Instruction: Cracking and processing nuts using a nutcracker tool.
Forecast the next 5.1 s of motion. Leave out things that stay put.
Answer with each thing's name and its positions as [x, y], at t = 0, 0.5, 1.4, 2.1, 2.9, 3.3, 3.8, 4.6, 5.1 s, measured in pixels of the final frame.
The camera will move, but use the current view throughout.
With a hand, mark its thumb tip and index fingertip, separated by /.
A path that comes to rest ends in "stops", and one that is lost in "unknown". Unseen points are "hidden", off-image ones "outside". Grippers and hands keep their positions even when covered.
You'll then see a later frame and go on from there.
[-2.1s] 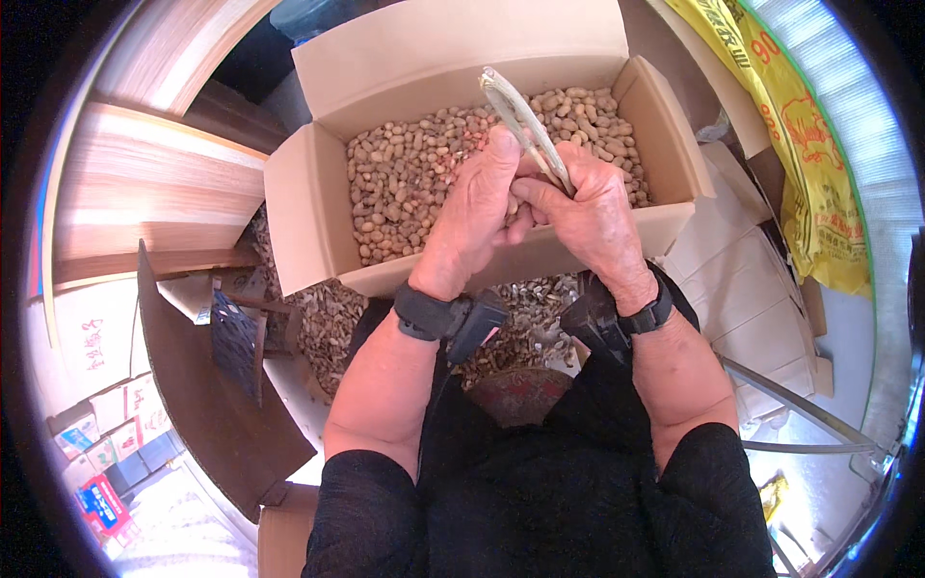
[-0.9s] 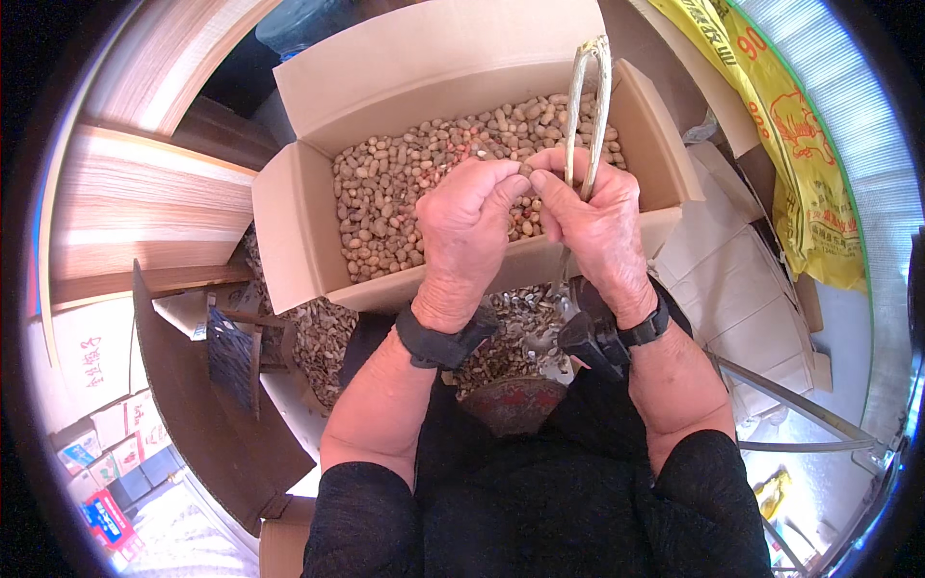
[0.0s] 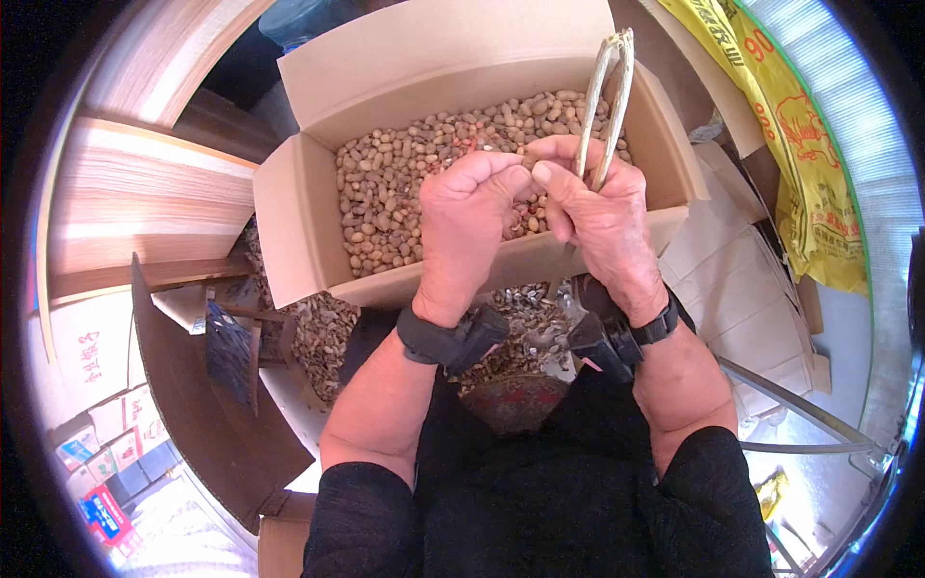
bent bamboo nutcracker tongs: [596, 142] [591, 142] [563, 154] [630, 147] [591, 126] [513, 143] [501, 150] [495, 150] [488, 149]
peanut in shell: [529, 162] [537, 183] hidden hidden hidden hidden hidden hidden hidden
peanut in shell: hidden hidden [525, 183] [526, 166] [510, 154] [509, 156] [507, 155] stops
left hand: [521, 173]/[523, 165] [531, 194]/[537, 182] [495, 146]/[529, 163] [517, 168]/[526, 164] [503, 157]/[511, 150] [501, 160]/[505, 150] [495, 158]/[506, 154] [498, 152]/[504, 133] [505, 160]/[512, 142]
right hand: [546, 167]/[539, 164] [564, 164]/[563, 141] [530, 189]/[527, 178] [566, 163]/[566, 139] [559, 163]/[554, 146] [531, 179]/[543, 150] [514, 189]/[536, 137] [522, 182]/[523, 171] [514, 185]/[521, 176]

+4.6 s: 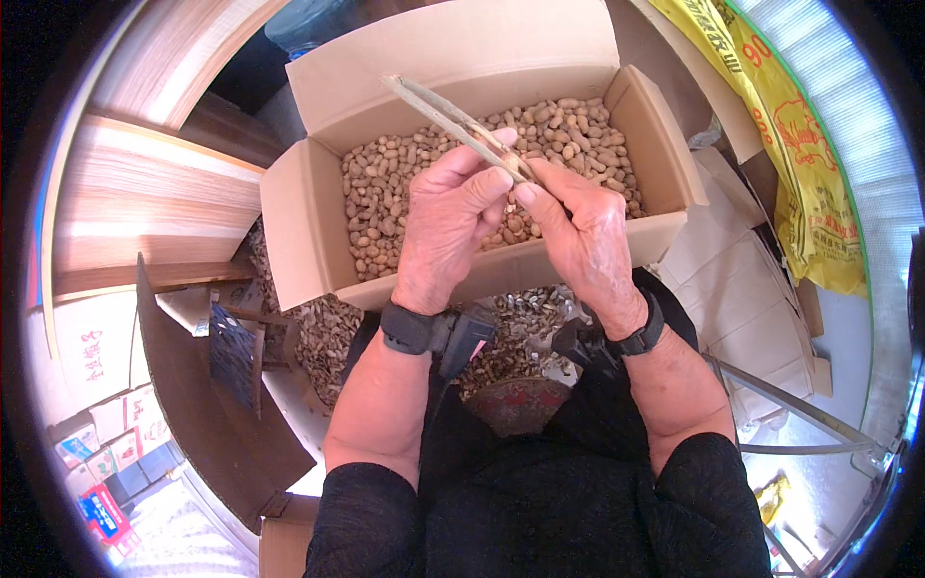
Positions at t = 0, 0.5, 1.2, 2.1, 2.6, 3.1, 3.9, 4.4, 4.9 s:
bent bamboo nutcracker tongs: [500, 156] [493, 156] [509, 148] [587, 127] [580, 127] [562, 133] [545, 139] [539, 144] [563, 151]
peanut in shell: [504, 159] [506, 164] [504, 159] [504, 156] [508, 163] [512, 170] [522, 169] [523, 175] [528, 175]
left hand: [502, 158]/[509, 140] [509, 166]/[516, 149] [496, 159]/[503, 145] [498, 160]/[505, 147] [502, 169]/[504, 148] [498, 168]/[506, 161] [516, 172]/[520, 172] [516, 176]/[523, 190] [523, 181]/[533, 197]
right hand: [525, 187]/[526, 177] [517, 190]/[525, 182] [517, 176]/[525, 154] [551, 163]/[551, 149] [548, 167]/[549, 155] [544, 168]/[542, 162] [532, 181]/[531, 170] [528, 184]/[517, 181] [534, 184]/[533, 183]

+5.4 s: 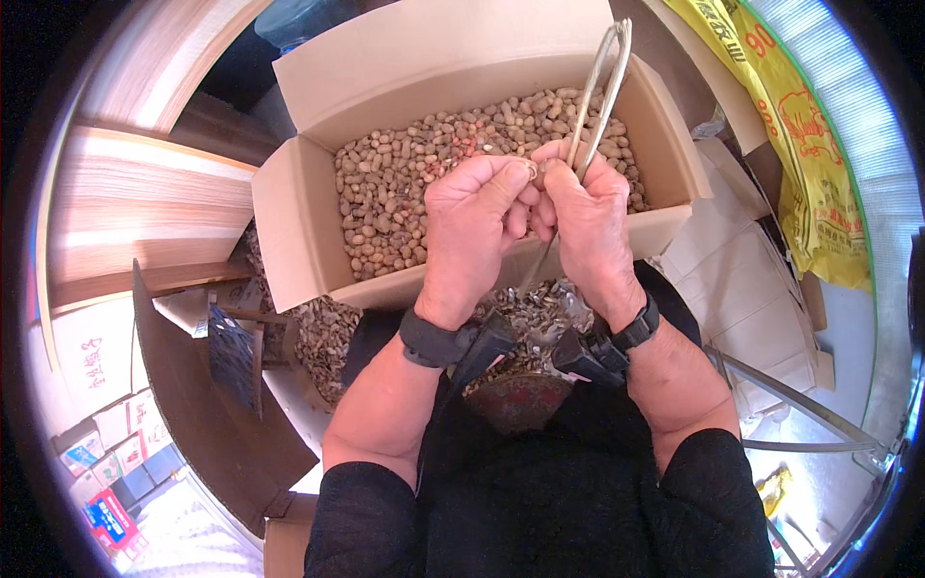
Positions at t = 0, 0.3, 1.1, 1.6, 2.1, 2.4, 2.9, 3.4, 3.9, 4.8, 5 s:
bent bamboo nutcracker tongs: [588, 133] [569, 132] [563, 142] [581, 144] [583, 145] [574, 147] [545, 234] [522, 169] [536, 165] [552, 135] [544, 139]
peanut in shell: [532, 169] [521, 164] [520, 170] [520, 167] [508, 166] [520, 175] hidden hidden hidden hidden hidden
peanut in shell: hidden hidden hidden hidden hidden hidden hidden [495, 198] [499, 190] [507, 151] [513, 152]
left hand: [520, 163]/[535, 171] [507, 162]/[517, 169] [516, 174]/[523, 181] [512, 171]/[516, 166] [509, 178]/[504, 155] [521, 184]/[517, 165] [435, 128]/[496, 152] [463, 133]/[521, 156] [459, 134]/[517, 157] [502, 158]/[509, 147] [505, 158]/[511, 148]
right hand: [546, 163]/[536, 162] [541, 157]/[529, 154] [531, 163]/[528, 175] [548, 155]/[538, 163] [551, 154]/[542, 162] [541, 163]/[537, 166] [530, 284]/[516, 274] [507, 201]/[504, 193] [512, 193]/[504, 185] [548, 163]/[545, 149] [542, 162]/[544, 141]

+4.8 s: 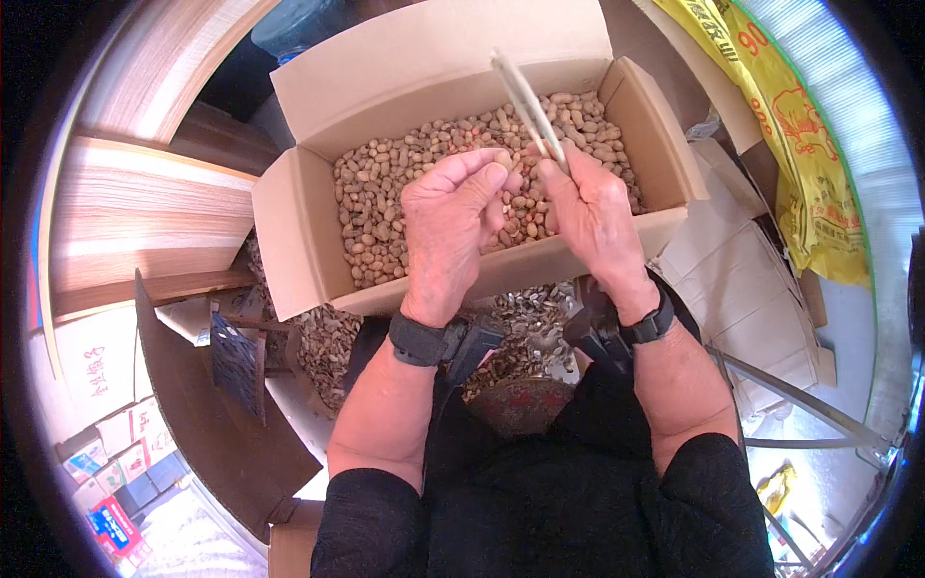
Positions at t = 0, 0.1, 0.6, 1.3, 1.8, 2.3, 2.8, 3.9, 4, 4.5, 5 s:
bent bamboo nutcracker tongs: [548, 142] [540, 146] [501, 151] [498, 132] [482, 129] [474, 125] [470, 129] [533, 125] [542, 129] [542, 131] [563, 125]
peanut in shell: [503, 159] [509, 160] [502, 154] [506, 141] [491, 132] [489, 132] [483, 133] [508, 151] stops
left hand: [499, 166]/[505, 155] [501, 166]/[507, 155] [499, 157]/[507, 158] [496, 150]/[508, 149] [483, 139]/[495, 146] [476, 136]/[487, 141] [474, 141]/[483, 146] [507, 162]/[508, 143] [508, 160]/[509, 143] [513, 160]/[517, 141] [499, 152]/[502, 134]
right hand: [544, 170]/[540, 156] [538, 170]/[539, 148] [519, 175]/[524, 149] [522, 158]/[522, 135] [506, 158]/[502, 124] [497, 153]/[499, 139] [489, 162]/[490, 137] [515, 154]/[512, 165] [517, 152]/[514, 165] [523, 148]/[518, 163] [537, 132]/[526, 145]

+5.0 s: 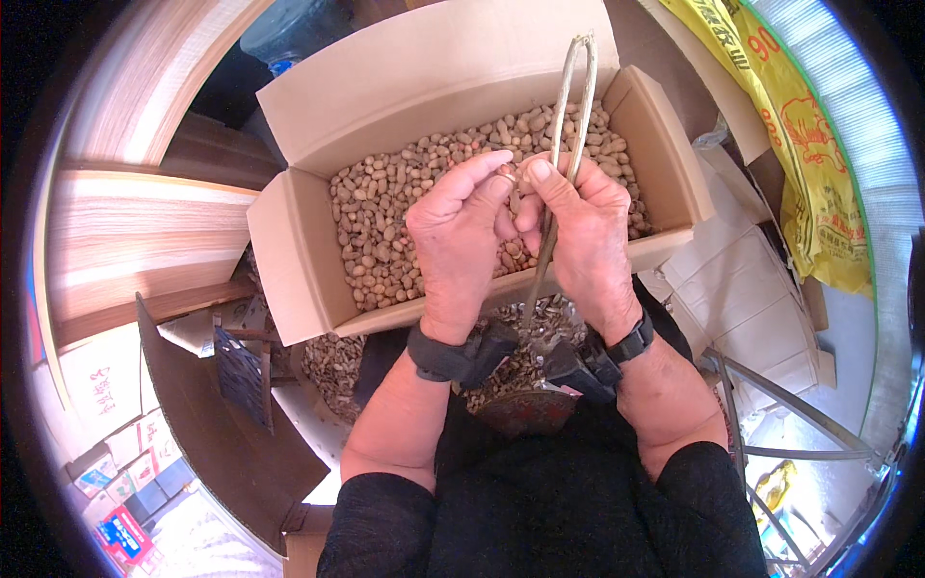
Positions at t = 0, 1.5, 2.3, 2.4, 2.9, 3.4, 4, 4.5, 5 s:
bent bamboo nutcracker tongs: [568, 150] [553, 154] [574, 147] [574, 147] [552, 148] [581, 152] [577, 153] [537, 175] [557, 183]
peanut in shell: [515, 173] [520, 176] [532, 176] [534, 173] [514, 178] [539, 175] [539, 181] [528, 191] hidden
left hand: [500, 179]/[503, 158] [512, 171]/[524, 191] [514, 172]/[519, 179] [514, 172]/[516, 177] [500, 169]/[513, 175] [506, 176]/[503, 152] [512, 185]/[505, 154] [518, 187]/[520, 162] [480, 162]/[500, 161]
right hand: [540, 159]/[529, 173] [531, 173]/[520, 187] [547, 165]/[543, 178] [550, 164]/[548, 176] [532, 171]/[522, 169] [549, 167]/[542, 172] [550, 169]/[542, 168] [547, 197]/[535, 177] [553, 216]/[544, 211]

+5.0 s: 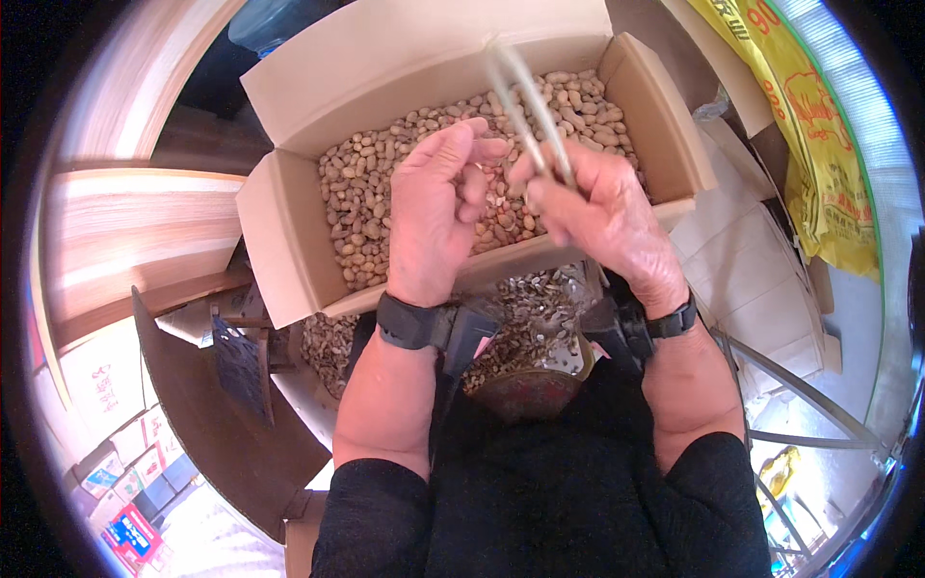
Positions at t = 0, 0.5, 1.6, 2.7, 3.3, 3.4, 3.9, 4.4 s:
bent bamboo nutcracker tongs: [546, 147] [541, 154] [561, 136] [637, 118] [525, 101] [515, 107] [498, 123] [509, 133]
peanut in shell: hidden [475, 195] [492, 176] [494, 128] [511, 138] [514, 139] [515, 141] [518, 145]
left hand: [465, 130]/[488, 129] [420, 121]/[486, 122] [472, 123]/[508, 120] [489, 132]/[497, 126] [498, 145]/[497, 131] [500, 145]/[499, 133] [497, 142]/[500, 138] [511, 149]/[517, 124]
right hand: [543, 182]/[533, 177] [507, 196]/[506, 183] [524, 156]/[523, 147] [591, 114]/[576, 100] [541, 135]/[553, 101] [540, 142]/[546, 113] [539, 160]/[529, 128] [539, 167]/[520, 150]

